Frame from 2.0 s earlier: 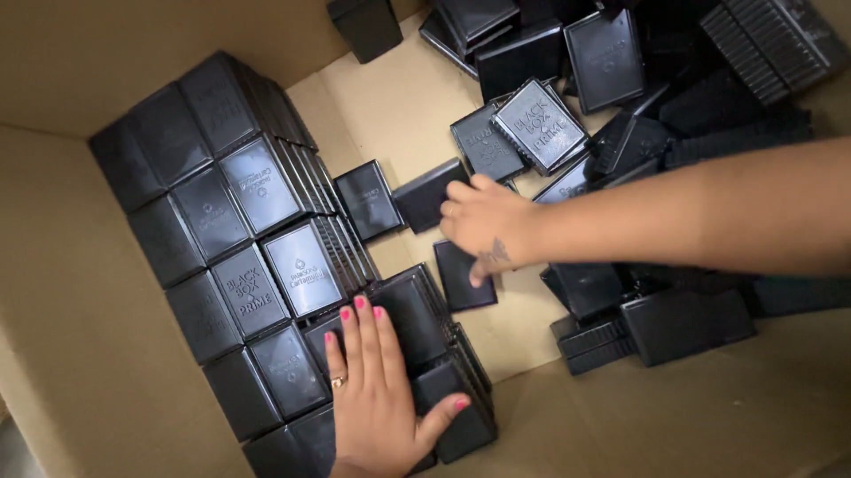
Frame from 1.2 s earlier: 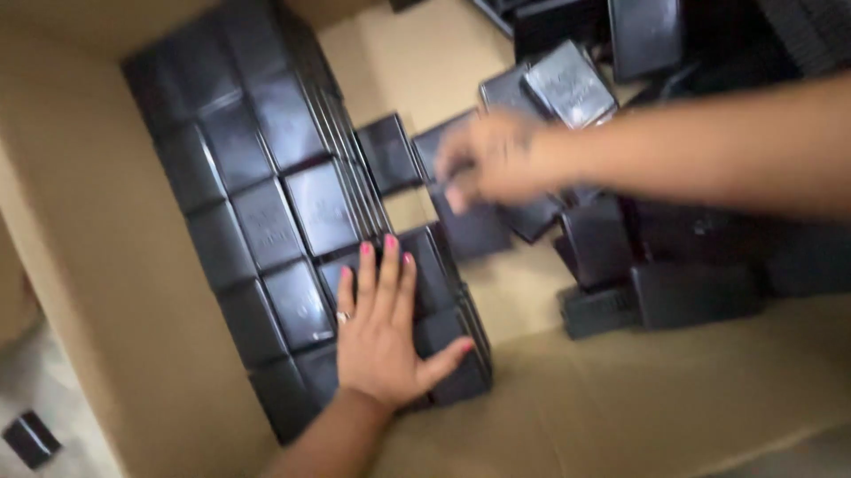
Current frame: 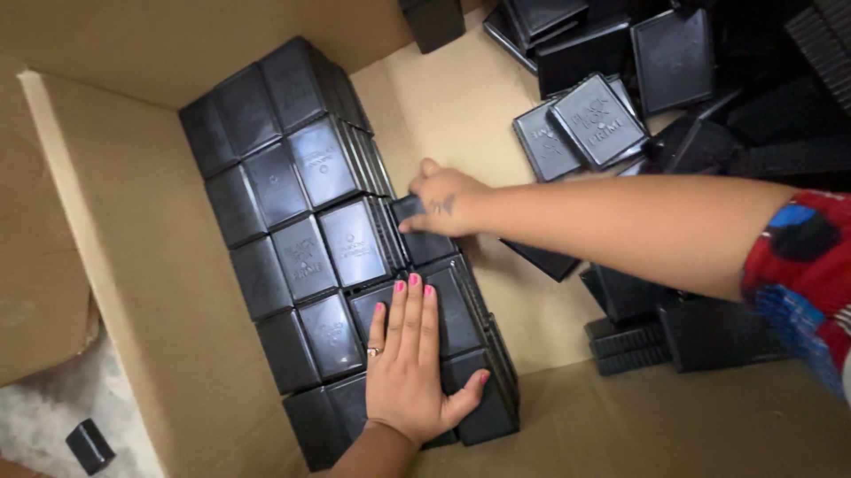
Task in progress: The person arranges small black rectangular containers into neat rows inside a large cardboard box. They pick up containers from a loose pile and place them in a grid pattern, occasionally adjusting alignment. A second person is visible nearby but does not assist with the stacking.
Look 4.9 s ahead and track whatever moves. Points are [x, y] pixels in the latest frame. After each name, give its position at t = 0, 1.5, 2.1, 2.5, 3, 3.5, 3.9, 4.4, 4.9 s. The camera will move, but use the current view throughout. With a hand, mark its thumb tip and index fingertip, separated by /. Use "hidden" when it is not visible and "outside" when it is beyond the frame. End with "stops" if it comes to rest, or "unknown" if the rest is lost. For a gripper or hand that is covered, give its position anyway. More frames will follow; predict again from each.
black embossed container stack: [598, 119] [536, 144] [494, 169] [472, 175] [408, 227] stops
black plastic container: [548, 143] [559, 174] [488, 222] [503, 224] [503, 224] [496, 245] [703, 360] [696, 367] [618, 306]
right hand: [406, 231]/[422, 201] [526, 168]/[596, 72] [494, 223]/[508, 146] [455, 163]/[490, 65] [405, 226]/[434, 181] [522, 258]/[484, 202] [740, 400]/[676, 292] [784, 409]/[672, 305] [735, 316]/[624, 287]

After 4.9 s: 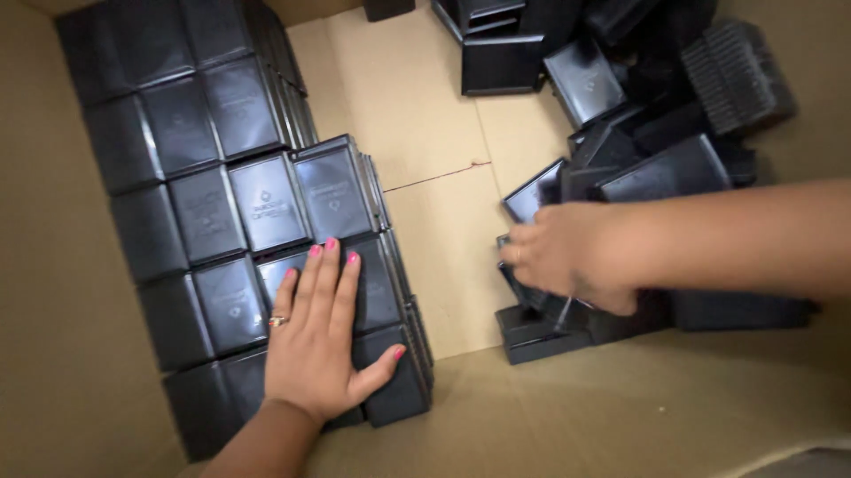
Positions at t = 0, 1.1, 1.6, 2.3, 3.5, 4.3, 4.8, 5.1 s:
black plastic container: [532, 285] [459, 262] [464, 313] [317, 123] hidden hidden hidden hidden
black plastic container stack: hidden hidden outside outside [298, 89] [304, 97] stops
black plastic container stack: hidden hidden hidden hidden hidden [391, 98] [427, 257] [455, 182]
left hand: [398, 348]/[348, 256] [393, 335]/[346, 248] [391, 338]/[337, 255] [390, 341]/[337, 270] [331, 290]/[337, 267] [365, 315]/[338, 268] [383, 338]/[335, 269] [382, 345]/[332, 274]
right hand: [627, 300]/[538, 274] [515, 295]/[456, 240] [522, 348]/[424, 295] [298, 118]/[327, 119] [276, 132]/[292, 60] [398, 136]/[404, 82] [455, 251]/[425, 230] [497, 190]/[473, 159]

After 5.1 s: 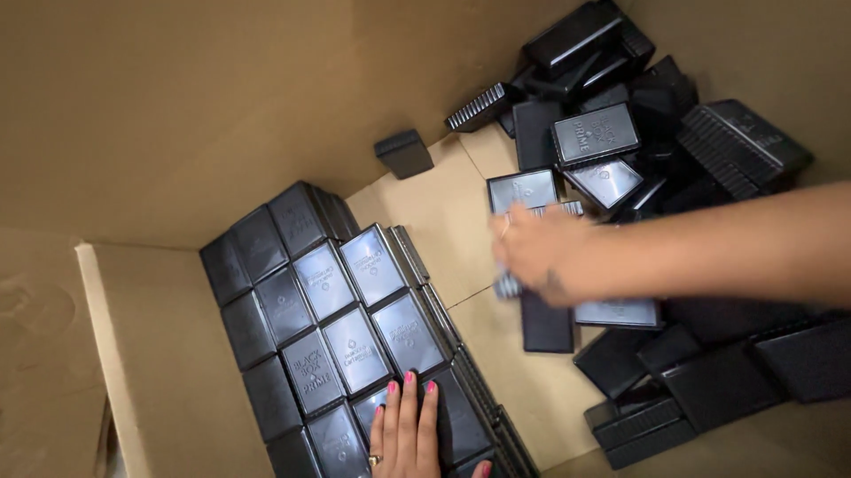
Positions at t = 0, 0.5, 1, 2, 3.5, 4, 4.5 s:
black plastic container stack: [512, 279] [509, 216] [485, 243] [437, 152] [362, 178] [345, 198] [343, 201]
black plastic container stack: hidden hidden hidden hidden [425, 174] [425, 174] [422, 197]
right hand: [553, 277]/[523, 253] [521, 246]/[502, 169] [503, 265]/[473, 175] [415, 175]/[514, 112] [354, 187]/[405, 149] [334, 180]/[370, 175] [445, 221]/[431, 174]

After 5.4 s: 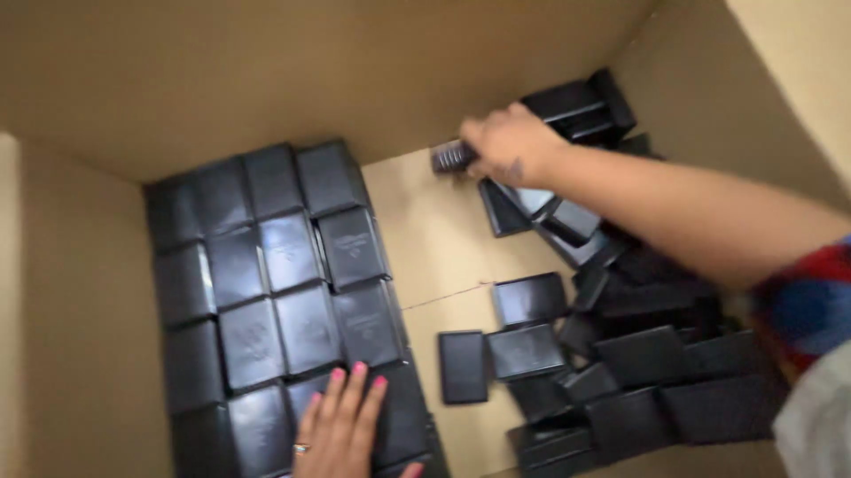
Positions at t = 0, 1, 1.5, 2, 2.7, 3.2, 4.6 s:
black plastic container stack: [453, 157] [480, 242] [393, 180] [385, 179] [385, 179] [385, 179] hidden
black plastic container stack: hidden hidden [515, 189] [509, 211] [522, 254] [516, 299] [378, 167]
black plastic container: hidden [513, 136] [513, 136] [513, 136] [513, 136] [513, 136] [457, 133]
left hand: [420, 456]/[373, 376] [413, 456]/[370, 377] [366, 411]/[369, 379] [369, 397]/[371, 371] [406, 444]/[363, 373] [402, 454]/[363, 375] [373, 413]/[366, 376]
right hand: [481, 168]/[481, 135] [492, 279]/[471, 202] [375, 159]/[384, 172] [516, 245]/[482, 208] [530, 270]/[498, 207] [533, 320]/[498, 274] [457, 136]/[454, 117]

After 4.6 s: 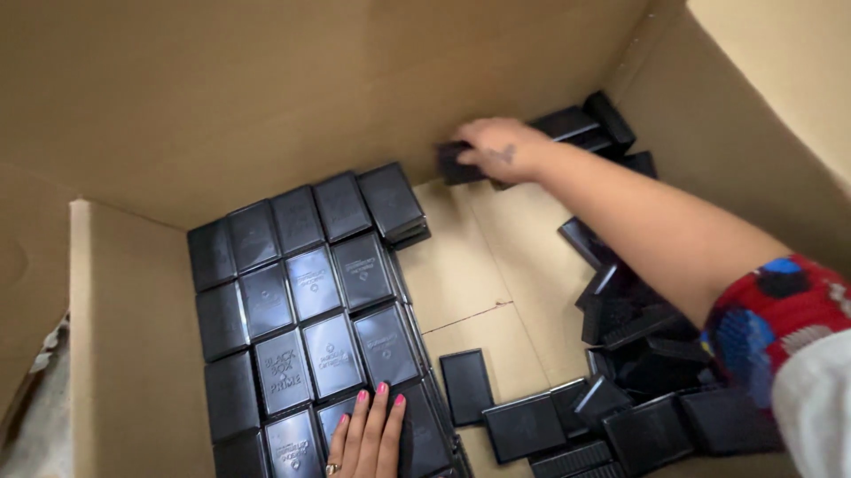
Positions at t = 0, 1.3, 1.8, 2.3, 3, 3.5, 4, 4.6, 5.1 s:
black plastic container: [461, 162] [433, 196] [436, 197] [436, 197] [436, 197] [436, 197] hidden hidden hidden
black plastic container stack: hidden [535, 147] [526, 196] [545, 145] [547, 162] [483, 167] [429, 190] [427, 181] hidden
black plastic container: hidden hidden hidden hidden hidden [599, 201] [599, 201] [596, 199] [443, 178]
left hand: [400, 437]/[391, 400] [390, 428]/[393, 395] [387, 430]/[389, 398] [384, 429]/[386, 401] [384, 433]/[386, 399] [399, 440]/[390, 400] [384, 431]/[386, 399] [438, 469]/[388, 398] [400, 439]/[386, 399]
right hand: [463, 164]/[460, 147] [435, 177]/[452, 168] [542, 214]/[521, 163] [541, 155]/[561, 112] [542, 181]/[563, 110] [471, 166]/[493, 150] [436, 171]/[448, 171] [604, 223]/[583, 184] [458, 158]/[488, 145]

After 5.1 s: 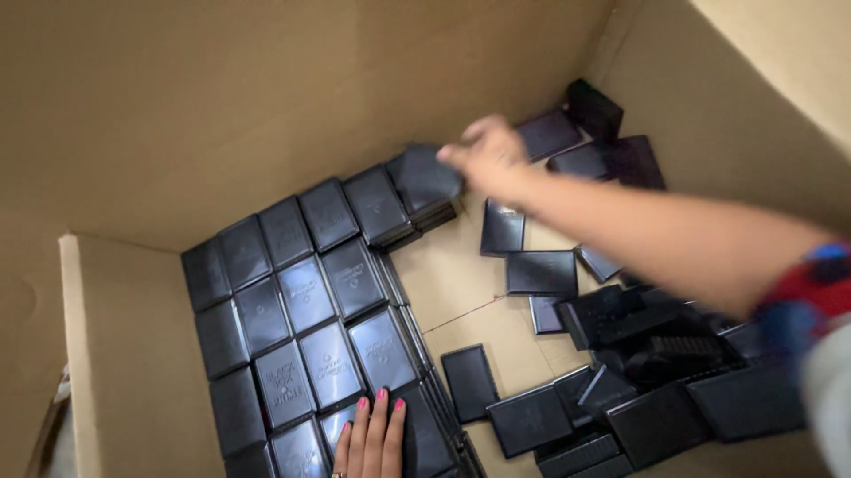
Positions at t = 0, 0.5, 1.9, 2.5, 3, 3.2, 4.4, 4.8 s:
black plastic container: [471, 382] [471, 382] [488, 424] [467, 382] [424, 273] hidden hidden hidden
black plastic container stack: [503, 227] [506, 245] [497, 345] [492, 295] [462, 258] [411, 260] [399, 261] [399, 261]
black plastic container: hidden hidden hidden hidden [503, 427] [503, 427] [517, 434] [450, 303]
left hand: [410, 439]/[393, 401] [442, 463]/[393, 403] [491, 420]/[475, 380] [476, 399]/[463, 368] [426, 279]/[419, 246] [409, 271]/[363, 234] [494, 433]/[484, 406] [437, 302]/[399, 278]
right hand: [442, 153]/[473, 135] [502, 263]/[499, 206] [523, 391]/[494, 307] [522, 328]/[501, 290] [458, 275]/[468, 261] [408, 282]/[424, 270] [589, 351]/[548, 304] [593, 349]/[535, 310]

